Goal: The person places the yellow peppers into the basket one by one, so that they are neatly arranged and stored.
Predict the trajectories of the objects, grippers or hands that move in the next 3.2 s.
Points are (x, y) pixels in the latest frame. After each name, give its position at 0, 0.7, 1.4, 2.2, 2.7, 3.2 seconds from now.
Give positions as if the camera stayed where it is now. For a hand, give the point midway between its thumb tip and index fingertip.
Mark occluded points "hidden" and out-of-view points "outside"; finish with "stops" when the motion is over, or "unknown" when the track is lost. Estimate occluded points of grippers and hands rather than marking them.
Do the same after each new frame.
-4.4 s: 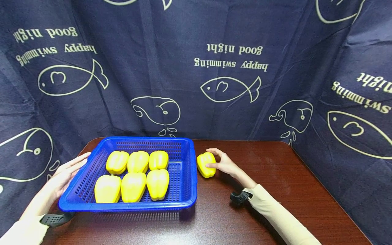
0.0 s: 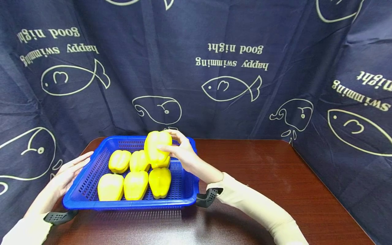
yellow bell pepper: (158, 146) (141, 144) (133, 151) (127, 157) (120, 162) (120, 163)
right hand: (161, 139) (143, 137) (134, 145) (127, 150) (128, 152) unknown

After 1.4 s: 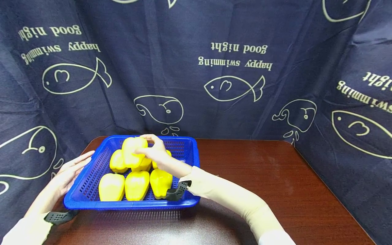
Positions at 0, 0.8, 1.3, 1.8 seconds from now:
yellow bell pepper: (134, 151) (128, 156) (121, 162) (121, 162)
right hand: (135, 145) (129, 150) (129, 152) unknown

